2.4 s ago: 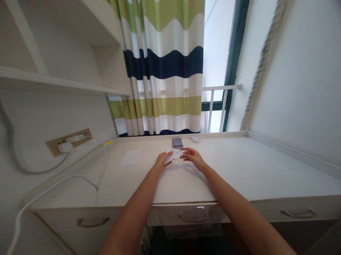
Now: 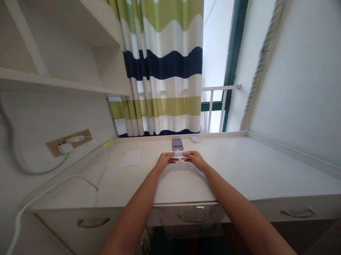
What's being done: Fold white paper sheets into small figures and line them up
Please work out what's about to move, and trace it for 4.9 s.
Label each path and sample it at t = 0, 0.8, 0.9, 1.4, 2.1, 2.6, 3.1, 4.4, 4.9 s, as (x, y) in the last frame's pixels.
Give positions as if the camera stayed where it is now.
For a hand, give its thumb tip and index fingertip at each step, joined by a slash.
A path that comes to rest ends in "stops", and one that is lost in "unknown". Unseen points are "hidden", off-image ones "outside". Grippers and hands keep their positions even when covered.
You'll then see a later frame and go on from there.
left hand: (176, 153)/(177, 155) (175, 151)/(177, 152) (175, 151)/(177, 151) (175, 150)/(175, 146) (180, 156)/(178, 153) (177, 154)/(179, 153) (174, 153)/(175, 146) (174, 154)/(175, 154) (176, 156)/(175, 151)

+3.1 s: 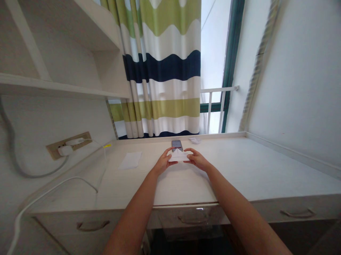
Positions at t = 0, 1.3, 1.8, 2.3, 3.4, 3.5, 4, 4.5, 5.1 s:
left hand: (174, 154)/(174, 147) (173, 155)/(174, 155) (175, 158)/(175, 153) (174, 156)/(175, 154) (177, 158)/(177, 158) (177, 157)/(177, 158) stops
right hand: (187, 156)/(184, 151) (185, 158)/(183, 153) (186, 156)/(184, 153) (186, 155)/(185, 153) (181, 157)/(181, 158) (182, 156)/(181, 157) stops

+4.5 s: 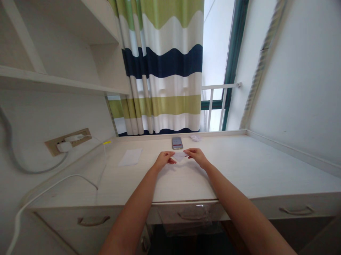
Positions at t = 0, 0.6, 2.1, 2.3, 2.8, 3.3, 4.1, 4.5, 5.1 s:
folded white paper: (179, 156) (179, 155) (179, 157) (179, 157) (181, 157) (181, 158) (181, 160) (181, 154) (180, 147)
left hand: (175, 152)/(176, 154) (174, 152)/(175, 154) (182, 160)/(179, 158) (182, 160)/(179, 158) (181, 159)/(178, 152) (180, 159)/(179, 153) (179, 161)/(181, 154) (179, 155)/(180, 152) (178, 146)/(178, 144)
right hand: (185, 152)/(183, 152) (184, 153)/(183, 152) (180, 156)/(183, 151) (180, 156)/(181, 152) (181, 156)/(181, 152) (183, 156)/(182, 155) (183, 157)/(181, 156) (183, 155)/(180, 152) (183, 147)/(180, 142)

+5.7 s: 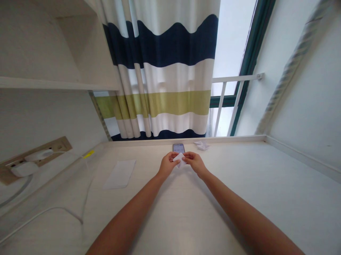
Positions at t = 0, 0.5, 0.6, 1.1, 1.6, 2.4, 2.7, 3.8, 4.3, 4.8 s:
folded white paper: (180, 159) (180, 162) (180, 162) (180, 163) (180, 163) (181, 184) (183, 187) (181, 186) stops
left hand: (181, 161)/(179, 155) (182, 162)/(179, 155) (182, 162)/(180, 156) (182, 161)/(179, 156) (183, 161)/(179, 156) (179, 180)/(179, 178) (182, 189)/(182, 178) (182, 192)/(176, 178) (183, 192)/(179, 181) (179, 190)/(179, 182)
right hand: (181, 158)/(183, 156) (180, 154)/(181, 157) (180, 155)/(181, 158) (179, 155)/(179, 159) (178, 157)/(180, 160) (184, 179)/(184, 177) (186, 182)/(187, 184) (187, 185)/(186, 181) (185, 189)/(187, 186) (184, 196)/(183, 188)

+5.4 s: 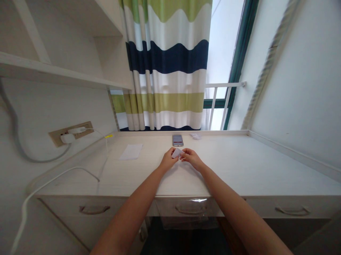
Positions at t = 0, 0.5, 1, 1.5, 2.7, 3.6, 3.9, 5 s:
folded white paper: (177, 153) (178, 153) (179, 153) (179, 153) (179, 152) (178, 158) (179, 158) (179, 161)

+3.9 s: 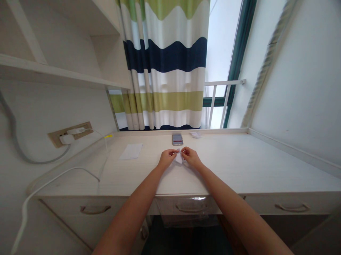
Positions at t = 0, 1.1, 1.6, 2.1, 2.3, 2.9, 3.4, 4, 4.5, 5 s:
folded white paper: (178, 157) (179, 159) (179, 154) (179, 150) stops
left hand: (177, 154)/(179, 152) (180, 156)/(178, 152) (179, 153)/(177, 149) (178, 151)/(176, 146) (177, 151)/(176, 145) (176, 152)/(176, 150) stops

